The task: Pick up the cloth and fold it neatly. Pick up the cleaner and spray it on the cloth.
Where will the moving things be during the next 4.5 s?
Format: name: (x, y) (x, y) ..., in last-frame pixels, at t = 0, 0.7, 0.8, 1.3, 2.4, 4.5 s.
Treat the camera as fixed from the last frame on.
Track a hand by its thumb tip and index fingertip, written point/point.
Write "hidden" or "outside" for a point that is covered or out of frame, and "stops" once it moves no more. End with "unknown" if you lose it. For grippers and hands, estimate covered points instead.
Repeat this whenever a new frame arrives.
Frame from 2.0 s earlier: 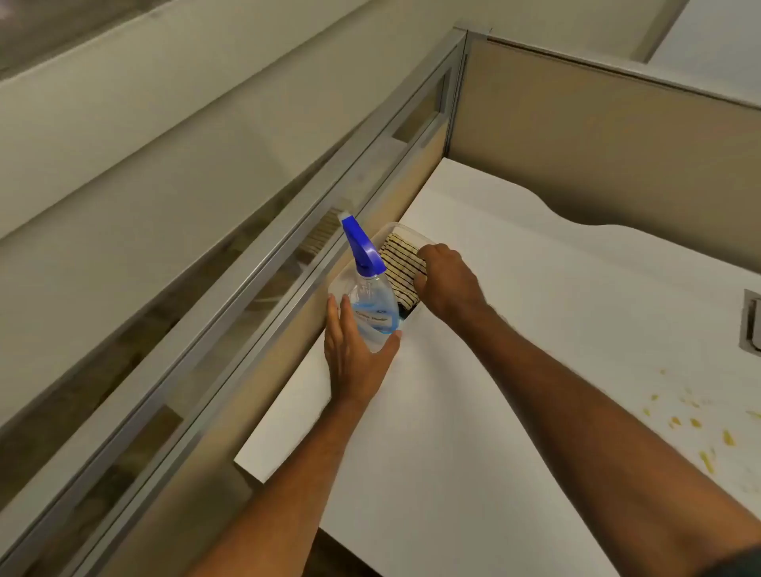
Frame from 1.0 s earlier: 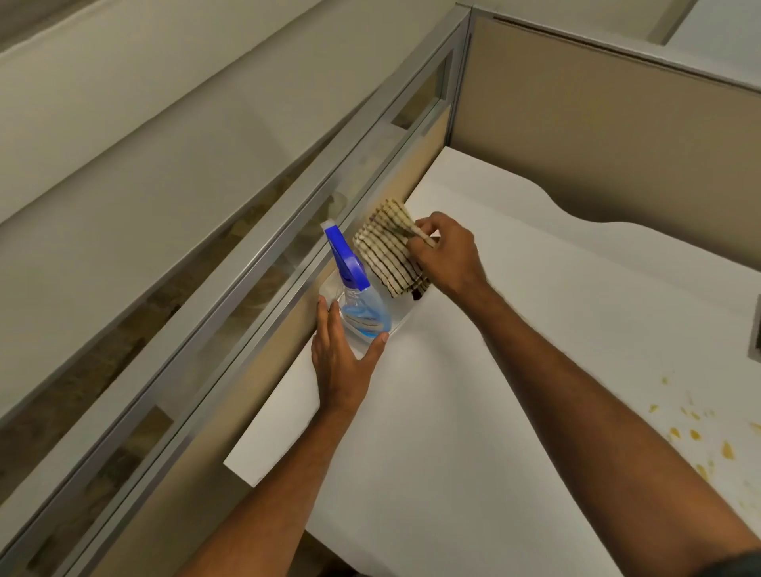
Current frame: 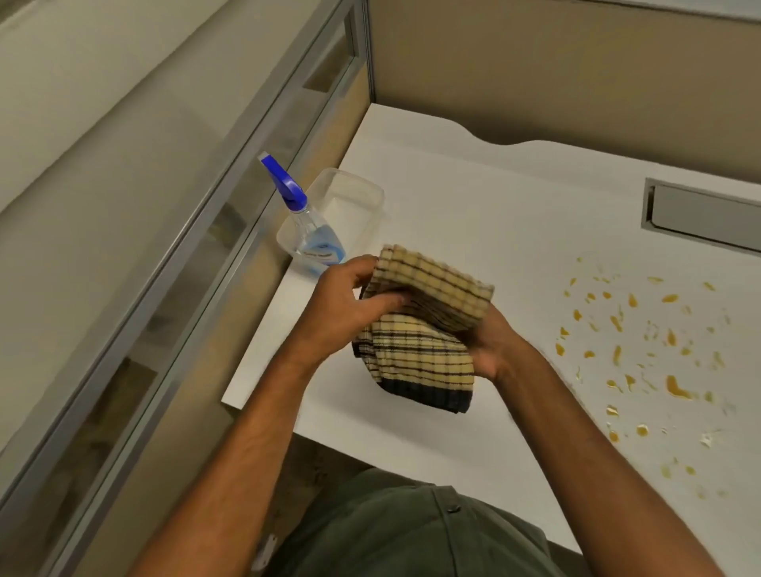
yellow and black checked cloth: (421, 330) (380, 273) (368, 268) (358, 257) (365, 320) hidden
left hand: (406, 293)/(409, 264) (337, 240)/(349, 223) (320, 233)/(334, 218) (311, 219)/(327, 206) (332, 279)/(379, 275) unknown
right hand: (424, 286)/(397, 300) (426, 279)/(412, 267) (432, 273)/(408, 273) (428, 281)/(408, 298) (405, 308)/(409, 301) unknown

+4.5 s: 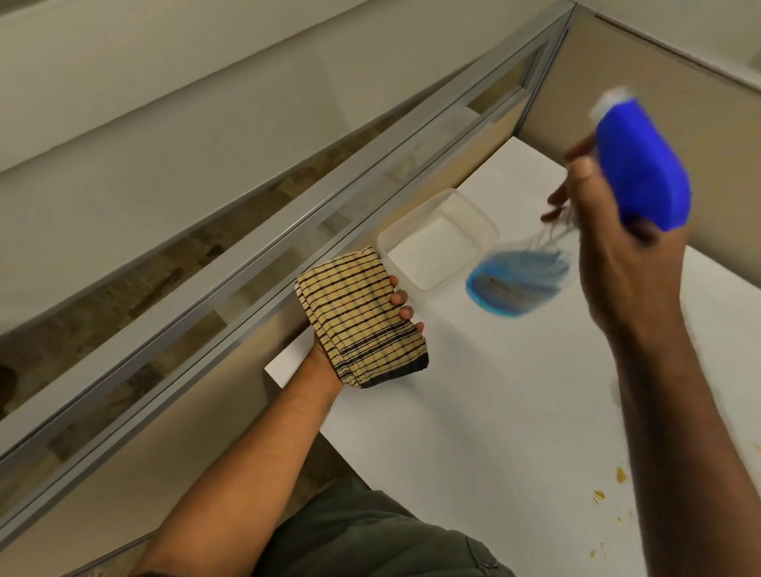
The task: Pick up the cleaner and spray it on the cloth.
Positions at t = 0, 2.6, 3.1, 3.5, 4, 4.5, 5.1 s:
yellow and black checked cloth: hidden hidden (374, 312) (374, 315) (326, 348) (324, 389) (334, 407)
spray bottle with blue nozzle: hidden (467, 444) (476, 464) (487, 462) (446, 370) (364, 300) (356, 308)

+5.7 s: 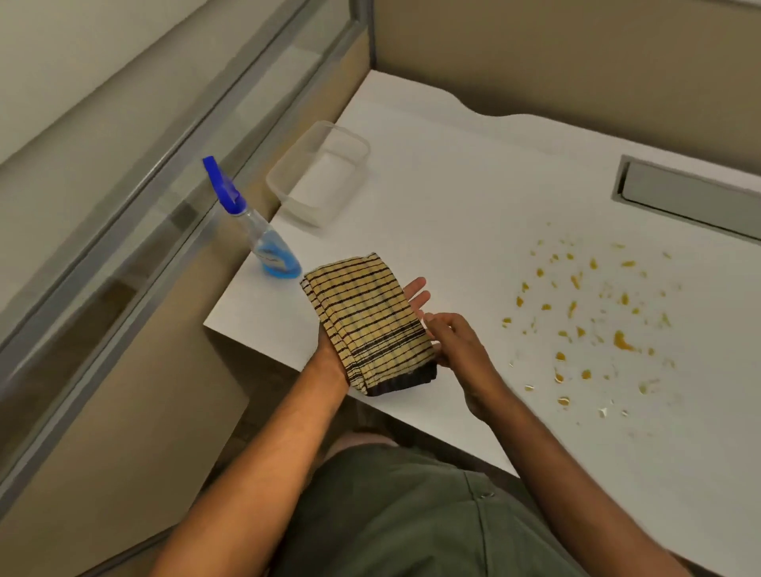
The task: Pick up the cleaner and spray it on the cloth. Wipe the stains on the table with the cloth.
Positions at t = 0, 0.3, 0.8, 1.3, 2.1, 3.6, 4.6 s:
yellow and black checked cloth: (370, 324) (450, 365) (537, 421) (590, 359) (523, 393) (526, 328) (559, 374)
left hand: (342, 306)/(364, 311) (417, 343)/(430, 350) (486, 347)/(509, 357) (469, 320)/(478, 323) (475, 306)/(466, 278) (466, 301)/(466, 276) (466, 301)/(466, 275)
right hand: (429, 313)/(422, 321) (505, 355)/(476, 357) (572, 422)/(547, 400) (588, 402)/(589, 362) (490, 399)/(493, 362) (497, 321)/(510, 297) (531, 359)/(545, 333)

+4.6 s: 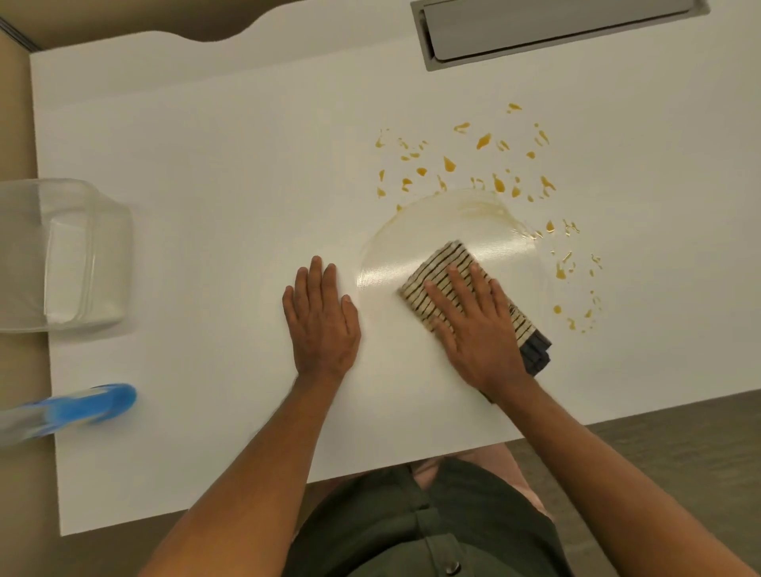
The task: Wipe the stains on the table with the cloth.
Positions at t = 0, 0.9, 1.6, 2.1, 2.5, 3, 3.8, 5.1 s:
yellow and black checked cloth: (473, 316) (463, 186) (442, 142) (404, 259) (421, 205) (465, 320) (456, 385) (467, 337)
right hand: (439, 317)/(437, 279) (425, 171)/(435, 141) (407, 128)/(417, 98) (379, 276)/(366, 241) (383, 208)/(387, 175) (432, 327)/(427, 289) (424, 413)/(408, 375) (443, 346)/(438, 307)

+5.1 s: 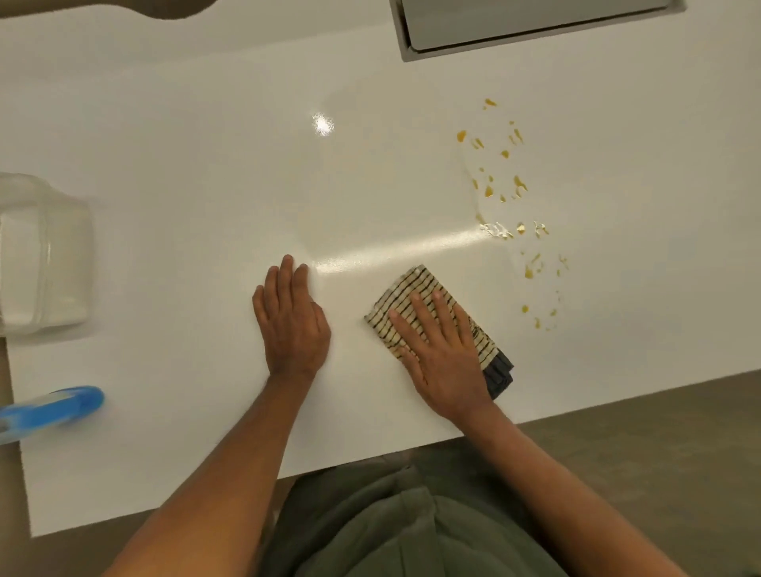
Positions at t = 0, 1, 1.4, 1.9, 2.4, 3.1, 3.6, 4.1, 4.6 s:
yellow and black checked cloth: (438, 337) (567, 302) (500, 183) (546, 215) (435, 127) (542, 151) (319, 176) (545, 210) (516, 306)
left hand: (299, 300)/(294, 271) (315, 299)/(297, 270) stops
right hand: (414, 345)/(410, 307) (537, 282)/(543, 249) (461, 173)/(472, 142) (515, 205)/(519, 175) (395, 129)/(397, 97) (509, 140)/(514, 109) (291, 202)/(282, 169) (515, 207)/(515, 175) (474, 285)/(500, 257)

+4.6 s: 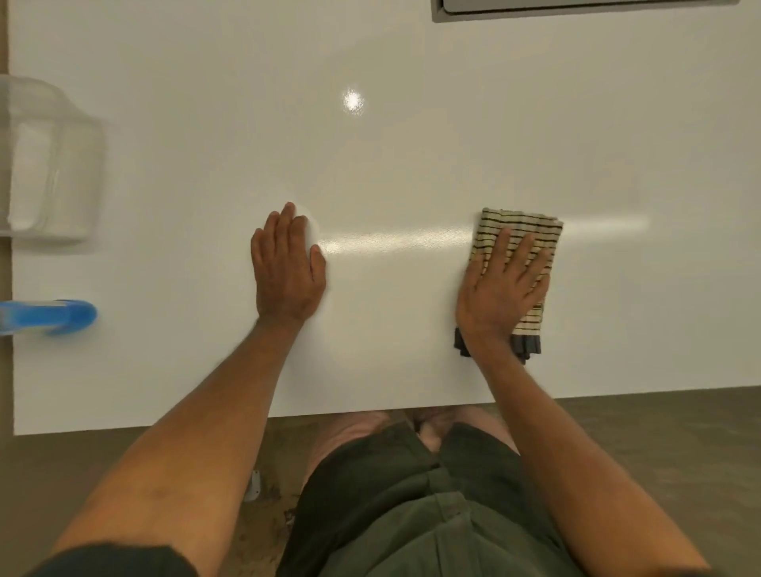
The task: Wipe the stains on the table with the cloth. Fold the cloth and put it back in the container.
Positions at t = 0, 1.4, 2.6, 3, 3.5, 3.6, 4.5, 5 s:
yellow and black checked cloth: (510, 283) (327, 269) (365, 266) (366, 270) (277, 251) (242, 238) outside outside
left hand: (308, 250)/(294, 223) (260, 248)/(295, 233) (295, 244)/(304, 236) (269, 251)/(307, 236) (221, 273)/(213, 243) (171, 256)/(164, 225) outside outside
right hand: (470, 256)/(502, 232) (344, 213)/(306, 217) (465, 208)/(415, 165) (415, 256)/(419, 187) (324, 241)/(327, 191) (285, 228)/(278, 170) (4, 114)/outside (5, 108)/(3, 95)

